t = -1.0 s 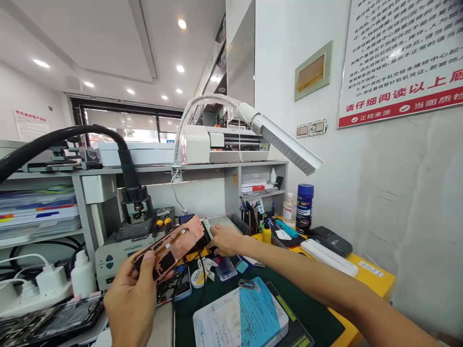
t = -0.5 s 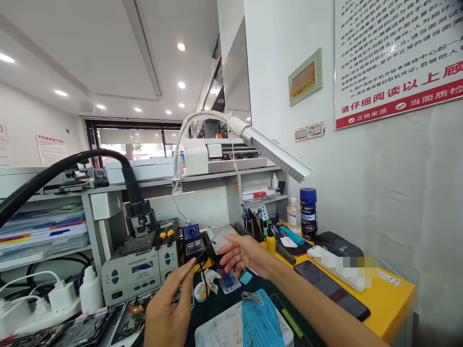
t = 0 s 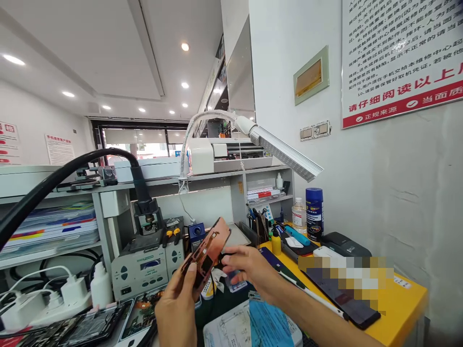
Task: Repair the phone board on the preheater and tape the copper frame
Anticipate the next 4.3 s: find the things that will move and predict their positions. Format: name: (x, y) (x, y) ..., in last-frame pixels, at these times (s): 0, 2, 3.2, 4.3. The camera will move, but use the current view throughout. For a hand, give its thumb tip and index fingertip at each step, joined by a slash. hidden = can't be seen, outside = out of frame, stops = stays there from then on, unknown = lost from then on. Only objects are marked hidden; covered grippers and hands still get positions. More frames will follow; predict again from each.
copper phone frame: (208, 253) (232, 230) hidden (228, 236)
left hand: (198, 267)/(196, 258) (198, 275)/(199, 276) (201, 276)/(202, 280) (204, 278)/(204, 284)
right hand: (223, 260)/(220, 256) (223, 219)/(226, 217) unknown

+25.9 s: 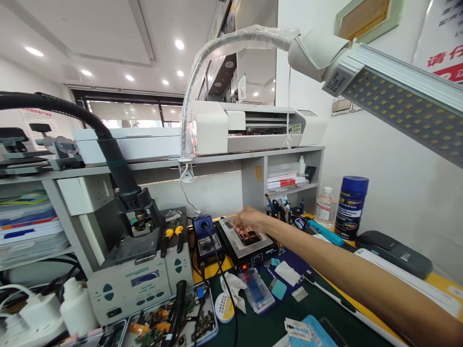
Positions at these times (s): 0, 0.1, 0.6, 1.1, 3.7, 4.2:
small silver-gray strip: hidden hidden outside hidden hidden (264, 324)
right hand: (232, 226)/(234, 226) (234, 231)/(236, 231) outside unknown

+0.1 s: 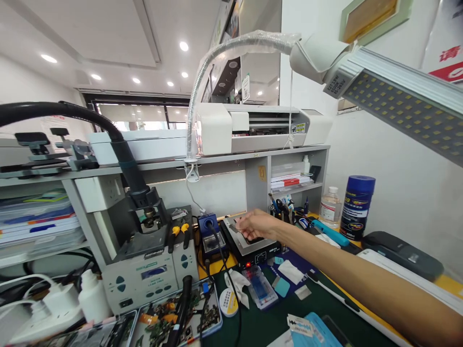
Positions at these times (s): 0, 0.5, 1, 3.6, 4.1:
small silver-gray strip: hidden outside hidden outside (265, 316)
right hand: (237, 229)/(239, 229) outside unknown

